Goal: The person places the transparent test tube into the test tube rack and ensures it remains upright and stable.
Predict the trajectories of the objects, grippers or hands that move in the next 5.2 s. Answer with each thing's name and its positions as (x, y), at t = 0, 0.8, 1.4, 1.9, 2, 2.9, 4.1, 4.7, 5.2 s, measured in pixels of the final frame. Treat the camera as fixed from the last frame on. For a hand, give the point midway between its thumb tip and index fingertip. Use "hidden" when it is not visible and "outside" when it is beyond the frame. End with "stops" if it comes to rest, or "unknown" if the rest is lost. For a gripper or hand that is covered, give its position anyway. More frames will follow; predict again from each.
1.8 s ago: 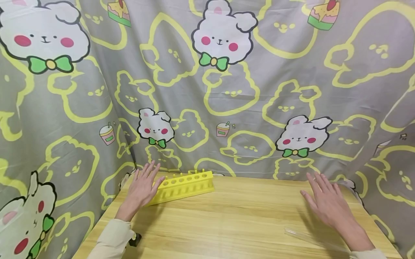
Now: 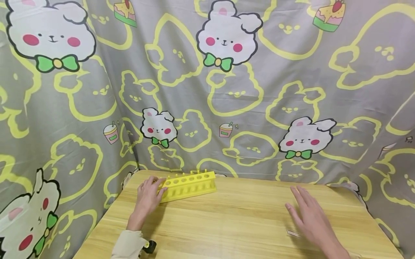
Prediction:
right hand: (291, 197) (269, 193) (256, 190) (248, 186) (247, 186) (231, 181) (214, 179) (208, 179) (204, 179)

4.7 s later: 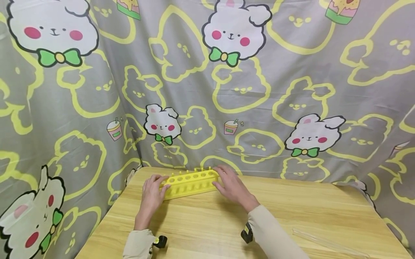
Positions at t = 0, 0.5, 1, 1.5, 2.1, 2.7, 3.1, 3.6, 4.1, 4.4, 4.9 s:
right hand: (213, 176) (209, 177) (205, 176) (204, 176) (204, 176) (204, 176) (204, 176) (206, 177) (208, 178) stops

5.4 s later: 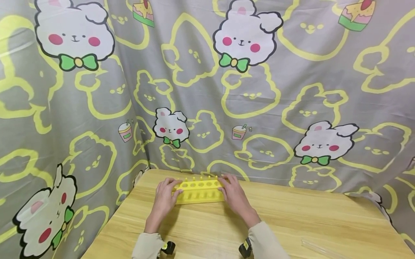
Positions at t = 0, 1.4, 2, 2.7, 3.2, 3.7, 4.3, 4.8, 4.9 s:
yellow test tube rack: (200, 191) (204, 193) (206, 193) (207, 194) (209, 195) (210, 196) (213, 196) stops
left hand: (181, 188) (186, 189) (187, 189) (189, 190) (191, 190) (192, 190) (194, 191) stops
right hand: (218, 184) (223, 187) (225, 188) (226, 189) (229, 190) (230, 191) (232, 191) stops

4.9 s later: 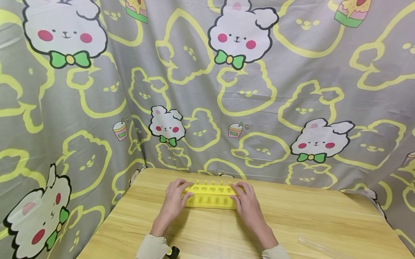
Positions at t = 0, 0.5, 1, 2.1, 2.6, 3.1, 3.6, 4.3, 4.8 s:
yellow test tube rack: (211, 196) (213, 197) (215, 197) (219, 198) (222, 199) (225, 199) (227, 199) (231, 200) (232, 200)
left hand: (193, 191) (195, 191) (196, 192) (201, 192) (204, 192) (207, 193) (209, 193) (212, 193) (214, 193)
right hand: (232, 191) (233, 192) (236, 193) (241, 195) (243, 196) (246, 197) (249, 197) (252, 198) (254, 198)

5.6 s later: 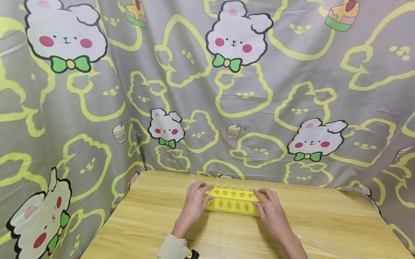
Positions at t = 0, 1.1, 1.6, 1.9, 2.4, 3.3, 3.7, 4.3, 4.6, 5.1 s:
right hand: (254, 198) (280, 202) (288, 209) (291, 213) (298, 220) (309, 235) (311, 243) (315, 248) stops

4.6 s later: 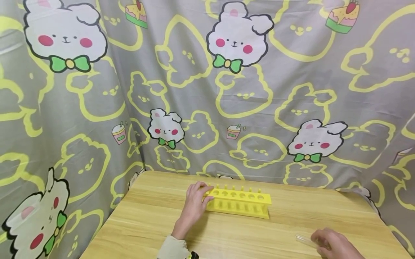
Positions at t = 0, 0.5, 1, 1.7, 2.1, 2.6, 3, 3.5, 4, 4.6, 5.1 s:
transparent test tube: (325, 248) (325, 248) (322, 244) (319, 229) (318, 222) (313, 214) (310, 209) (307, 203) (305, 196) (304, 190) (302, 187)
right hand: (314, 250) (315, 250) (314, 242) (314, 227) (313, 221) (310, 213) (307, 207) (303, 198) (303, 189) (304, 184) (303, 179)

